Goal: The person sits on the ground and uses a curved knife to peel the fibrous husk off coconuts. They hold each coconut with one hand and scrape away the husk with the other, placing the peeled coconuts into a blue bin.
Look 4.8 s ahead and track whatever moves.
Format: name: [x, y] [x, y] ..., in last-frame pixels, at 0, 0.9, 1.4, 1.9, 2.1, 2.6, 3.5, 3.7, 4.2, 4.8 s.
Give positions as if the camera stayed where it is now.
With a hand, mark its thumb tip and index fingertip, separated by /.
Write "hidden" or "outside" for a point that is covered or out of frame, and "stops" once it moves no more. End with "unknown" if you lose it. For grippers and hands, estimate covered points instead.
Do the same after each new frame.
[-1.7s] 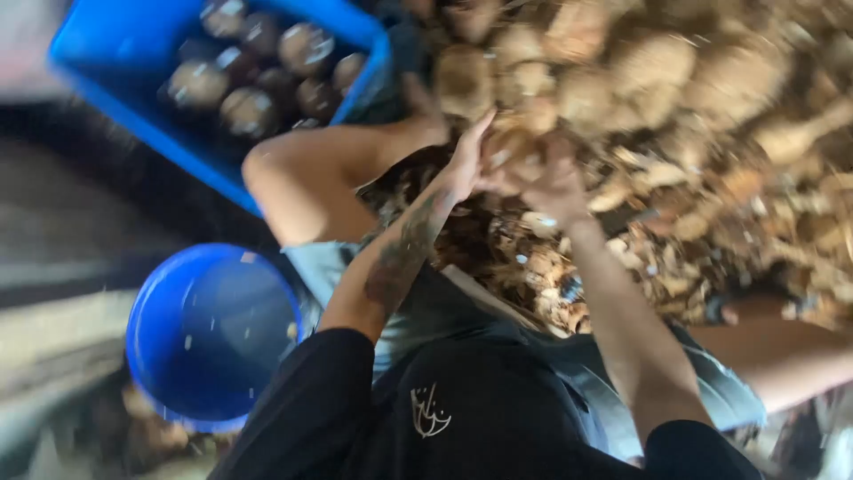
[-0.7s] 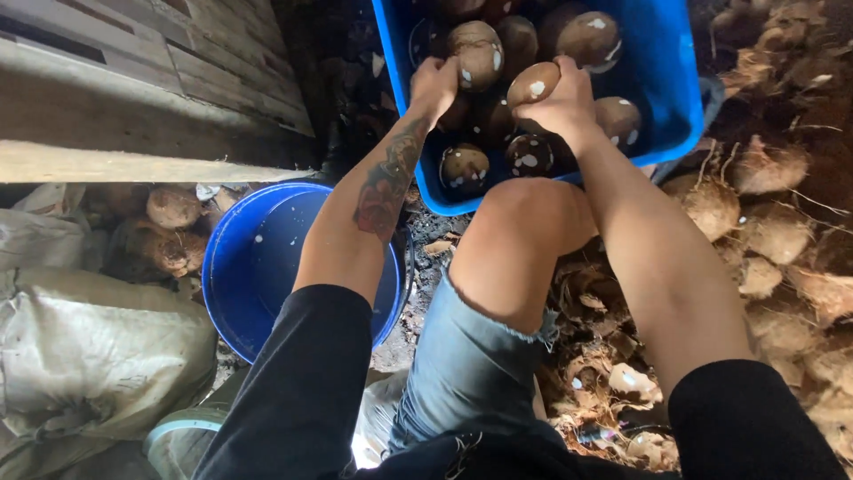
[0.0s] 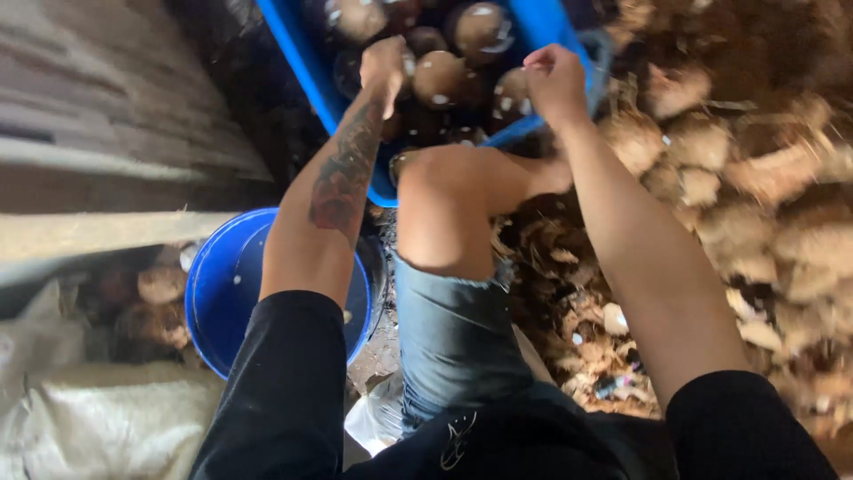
curved knife: hidden [667, 365] [645, 349] [781, 455] [818, 475] outside [781, 415] [716, 376] [735, 411] outside
fibrous tan coconut: hidden hidden hidden [710, 337] [710, 337] [713, 334] [729, 392] [751, 423] [761, 376] [634, 278]
left hand: [408, 44]/[407, 54] [668, 204]/[648, 201] [610, 258]/[601, 248] [673, 339]/[721, 332] [642, 307]/[676, 308] [686, 346]/[662, 329] [679, 359]/[694, 347] [703, 380]/[701, 366] [708, 352]/[737, 298] [652, 244]/[625, 239]
right hand: [535, 70]/[527, 67] [634, 376]/[639, 387] [600, 361]/[610, 359] [766, 460]/[757, 448] outside/[788, 476] outside [751, 404]/[753, 405] [727, 383]/[688, 360] [794, 430]/[713, 342] outside

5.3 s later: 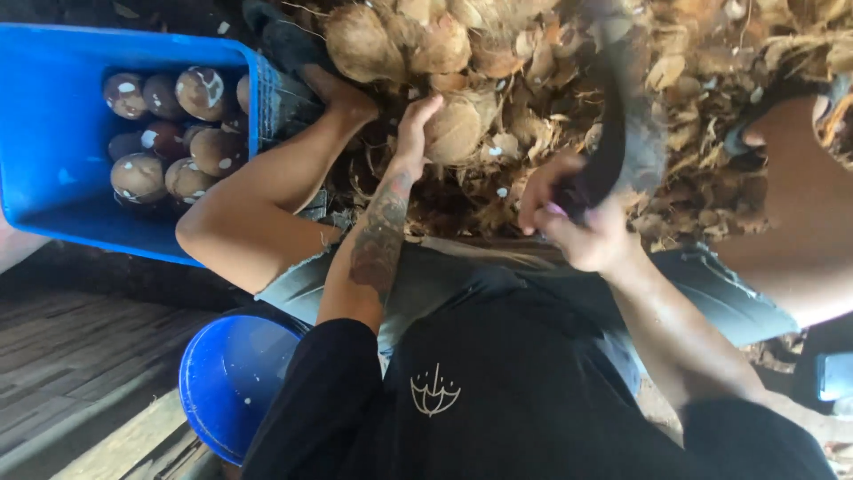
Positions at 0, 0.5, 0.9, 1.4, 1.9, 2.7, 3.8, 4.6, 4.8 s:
curved knife: [613, 140] [556, 144] [553, 136] [558, 159] stops
fibrous tan coconut: [453, 128] [448, 126] [476, 155] [483, 160] [487, 171] [485, 137] [487, 130] [498, 151] [500, 153]
left hand: [439, 96]/[435, 98] [422, 93]/[441, 94] [461, 121]/[470, 125] [482, 117]/[496, 133] [489, 159]/[507, 146] [467, 102]/[490, 124] [463, 105]/[479, 107] [470, 133]/[486, 130] [481, 139]/[491, 115]
right hand: [528, 212]/[540, 215] [534, 186]/[532, 189] [554, 187]/[565, 174] [523, 80]/[513, 134] [548, 54]/[534, 112] [471, 152]/[487, 111] [538, 104]/[536, 116] [585, 121]/[579, 82] [614, 101]/[603, 89]

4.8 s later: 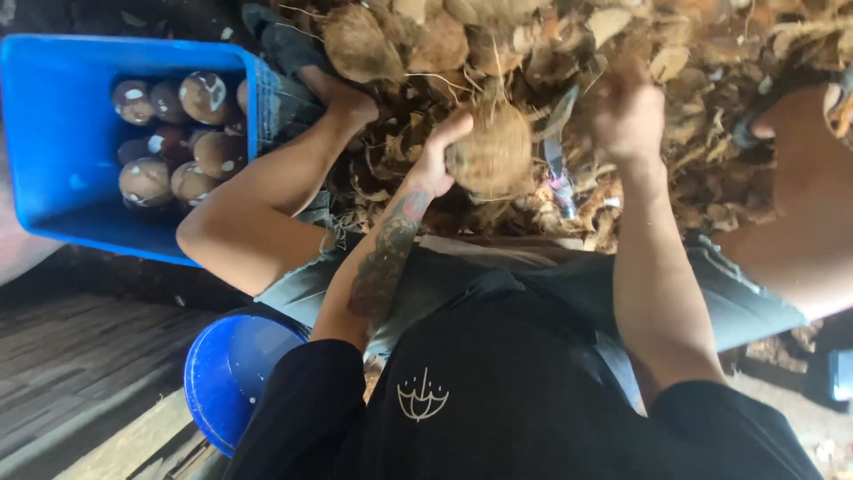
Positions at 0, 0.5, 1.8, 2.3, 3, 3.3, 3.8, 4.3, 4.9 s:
curved knife: [556, 149] [556, 149] [556, 149] [556, 139] [542, 134] [699, 185] [617, 199] [570, 193] [614, 178]
fibrous tan coconut: [489, 149] [480, 143] [445, 105] [428, 85] [443, 124] [448, 129] [440, 122] [440, 122] [431, 114]
left hand: [471, 135]/[481, 111] [458, 104]/[468, 86] [427, 62]/[472, 67] [377, 52]/[428, 50] [403, 92]/[446, 93] [418, 96]/[451, 103] [428, 110]/[431, 90] [411, 95]/[434, 89] [402, 89]/[415, 86]
right hand: [606, 94]/[594, 81] [590, 86]/[586, 68] [553, 184]/[566, 176] [539, 183]/[557, 173] [535, 191]/[539, 201] [524, 212]/[539, 223] [505, 233]/[509, 234] [501, 240]/[504, 248] [526, 224]/[523, 241]

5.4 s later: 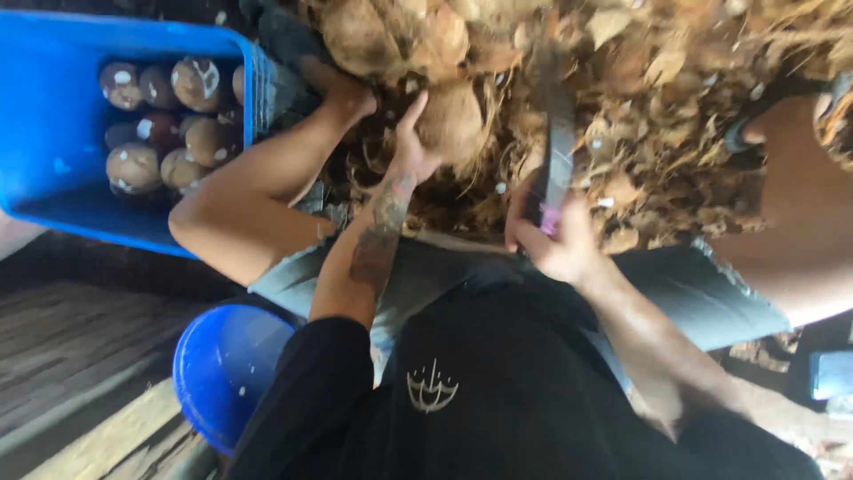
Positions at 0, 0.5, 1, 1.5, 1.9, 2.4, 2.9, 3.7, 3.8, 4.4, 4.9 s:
curved knife: [557, 153] [522, 147] [527, 175] [515, 193] [689, 253] [706, 209] [491, 146] [481, 153] [505, 175] [504, 159] [532, 172]
fibrous tan coconut: [449, 123] [433, 116] [429, 113] [427, 111] [435, 122] [436, 116] [450, 93] [443, 118] [445, 107] [440, 120] [434, 104]
left hand: [426, 88]/[443, 95] [393, 81]/[439, 71] [388, 89]/[427, 79] [392, 75]/[419, 73] [418, 85]/[421, 91] [408, 87]/[426, 86] [435, 91]/[437, 82] [431, 97]/[439, 92] [441, 94]/[437, 72] [421, 91]/[433, 88] [398, 78]/[434, 79]
right hand: [511, 220]/[510, 241] [520, 214]/[520, 213] [514, 214]/[517, 233] [492, 222]/[496, 226] [513, 223]/[523, 231] [517, 199]/[521, 206] [488, 213]/[496, 241] [499, 218]/[502, 215] [497, 234]/[497, 240] [507, 233]/[509, 245] [516, 218]/[519, 235]

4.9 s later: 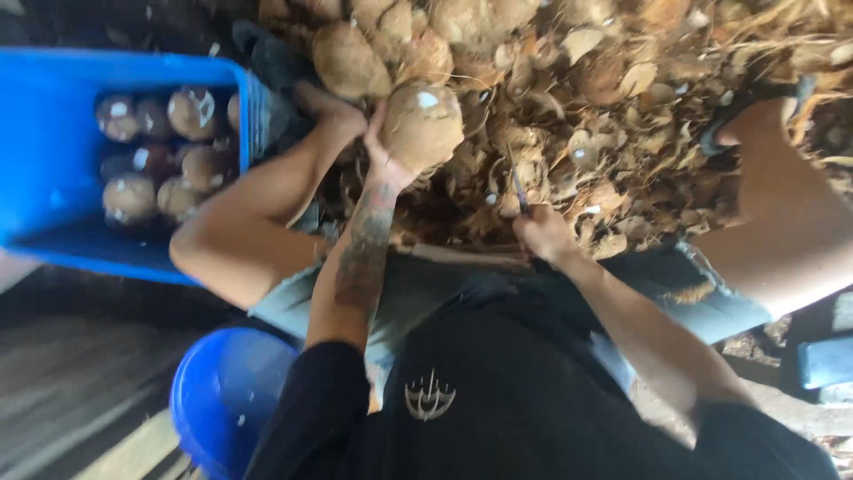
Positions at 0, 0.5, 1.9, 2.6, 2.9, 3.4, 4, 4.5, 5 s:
curved knife: [517, 184] [466, 172] [501, 198] [504, 155] [600, 293] [691, 202] [682, 225] [616, 163] [550, 160]
fibrous tan coconut: [421, 125] [417, 137] [422, 143] [413, 142] [424, 153] [435, 148] [429, 150] [427, 147] [427, 127]
left hand: [386, 102]/[419, 102] [422, 120]/[405, 106] [385, 104]/[413, 105] [367, 108]/[405, 100] [407, 115]/[424, 124] [420, 126]/[421, 115] [413, 120]/[425, 119] [403, 116]/[423, 118] [392, 101]/[410, 101]
right hand: [506, 229]/[509, 245] [485, 237]/[499, 262] [488, 229]/[492, 238] [504, 226]/[506, 233] [504, 226]/[500, 216] [528, 237]/[542, 244] [509, 215]/[519, 219] [526, 211]/[530, 219] [521, 214]/[522, 222]

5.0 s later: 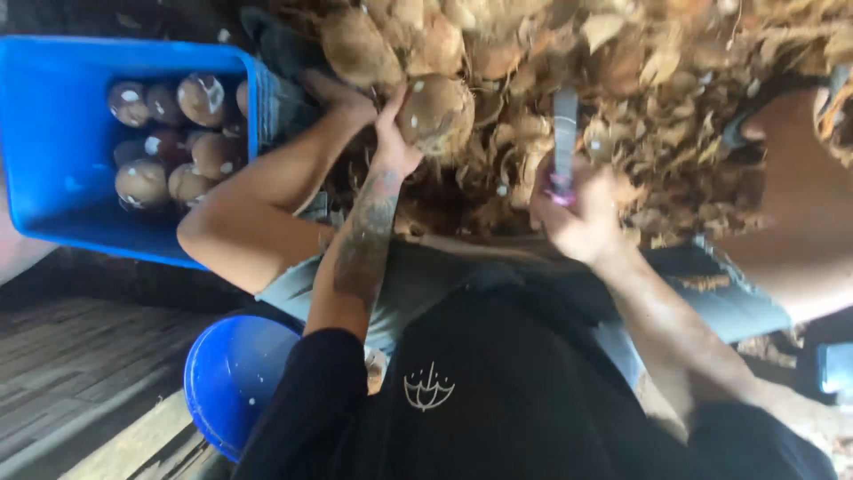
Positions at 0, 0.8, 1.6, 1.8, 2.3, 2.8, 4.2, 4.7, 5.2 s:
curved knife: [564, 149] [488, 167] [490, 169] [544, 154] [526, 156] [508, 171] [572, 128] [481, 157] [545, 206]
fibrous tan coconut: [436, 115] [435, 128] [442, 130] [446, 130] [432, 129] [430, 126] [445, 144] [437, 131] [441, 130]
left hand: [400, 88]/[418, 88] [405, 97]/[426, 103] [422, 96]/[430, 93] [415, 102]/[431, 101] [396, 95]/[419, 90] [401, 92]/[425, 90] [409, 104]/[437, 106] [421, 93]/[433, 97] [428, 98]/[444, 111]
right hand: [532, 206]/[533, 215] [500, 219]/[508, 214] [494, 224]/[499, 239] [518, 207]/[521, 228] [521, 198]/[522, 226] [509, 225]/[512, 247] [536, 196]/[530, 202] [496, 223]/[500, 230] [493, 210]/[499, 206]

